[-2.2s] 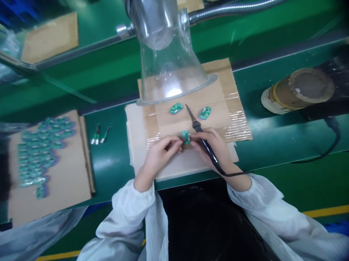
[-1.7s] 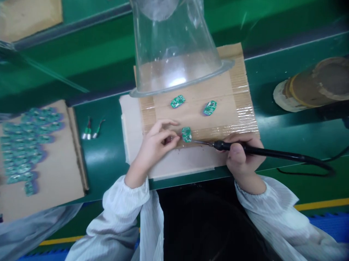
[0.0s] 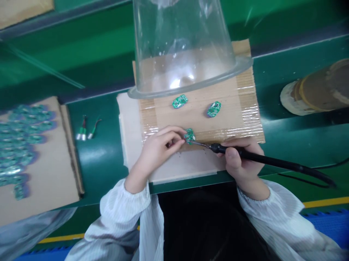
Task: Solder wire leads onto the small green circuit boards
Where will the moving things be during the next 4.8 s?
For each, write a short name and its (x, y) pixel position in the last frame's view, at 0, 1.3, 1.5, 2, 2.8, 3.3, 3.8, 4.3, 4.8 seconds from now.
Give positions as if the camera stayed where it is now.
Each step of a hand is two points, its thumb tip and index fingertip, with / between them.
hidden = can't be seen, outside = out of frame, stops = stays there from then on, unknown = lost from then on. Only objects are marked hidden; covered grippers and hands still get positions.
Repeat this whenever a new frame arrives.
black soldering iron: (236, 152) (218, 145) (211, 144) (218, 153) (233, 156) (252, 158) (242, 158) stops
small green circuit board: (190, 136) (164, 130) stops
small green circuit board: (214, 109) (204, 136) (197, 139) stops
left hand: (183, 140)/(181, 145) (164, 138)/(165, 138) (186, 142)/(184, 142) (196, 152)/(194, 150) (188, 145)/(186, 147) (187, 145)/(185, 149) stops
right hand: (222, 149)/(224, 146) (201, 142)/(198, 130) (194, 145)/(196, 131) (199, 148)/(200, 148) (211, 151)/(212, 146) (243, 153)/(240, 152) (227, 154)/(230, 152) stops

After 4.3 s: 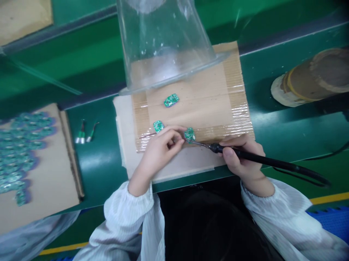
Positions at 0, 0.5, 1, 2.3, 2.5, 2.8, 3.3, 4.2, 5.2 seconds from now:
black soldering iron: (234, 151) (234, 152) (234, 150) (234, 131) (228, 137) (250, 143) (248, 144) (268, 147) (265, 148)
small green circuit board: (189, 135) (190, 135) (190, 135) (181, 132) stops
small green circuit board: (171, 100) (171, 100) (171, 100) (211, 126) (211, 130) (211, 133) stops
left hand: (182, 140)/(180, 145) (182, 141)/(180, 144) (181, 140)/(180, 144) (172, 136)/(172, 138) (196, 142)/(196, 145) (201, 140)/(202, 146) stops
right hand: (220, 148)/(222, 146) (220, 149)/(223, 147) (218, 147)/(221, 145) (219, 131)/(210, 121) (213, 137)/(208, 125) (229, 138)/(229, 128) (230, 138)/(232, 127) (257, 143)/(255, 143) (255, 144)/(252, 143)

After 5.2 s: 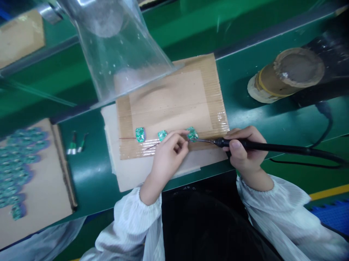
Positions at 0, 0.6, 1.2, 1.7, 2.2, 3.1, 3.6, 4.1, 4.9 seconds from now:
black soldering iron: (238, 144) (236, 144) (216, 134) (175, 138) (178, 142) (163, 149) (167, 151) (163, 150) (189, 144)
small green circuit board: (140, 134) (140, 134) (140, 134) (140, 134) (140, 134) (142, 143) (144, 144) stops
small green circuit board: (162, 135) (162, 135) (158, 135) (154, 135) (167, 143) hidden hidden hidden (167, 140)
small green circuit board: (193, 133) (192, 133) (187, 131) hidden hidden (185, 129) stops
wire lead with silver end: (82, 144) (82, 144) (82, 144) (100, 145) (119, 147) hidden hidden hidden hidden
left hand: (185, 143)/(184, 149) (185, 143)/(184, 148) (179, 137)/(182, 135) (87, 137)/(86, 137) (111, 141)/(114, 142) (148, 152)/(149, 149) (147, 155)/(149, 154) (135, 152)/(138, 152) (144, 147)/(145, 148)
right hand: (229, 141)/(227, 141) (225, 141)/(224, 140) (202, 136)/(196, 129) (171, 144)/(158, 138) (172, 145)/(163, 139) (147, 153)/(146, 146) (153, 154)/(155, 151) (146, 154)/(147, 149) (177, 145)/(180, 142)

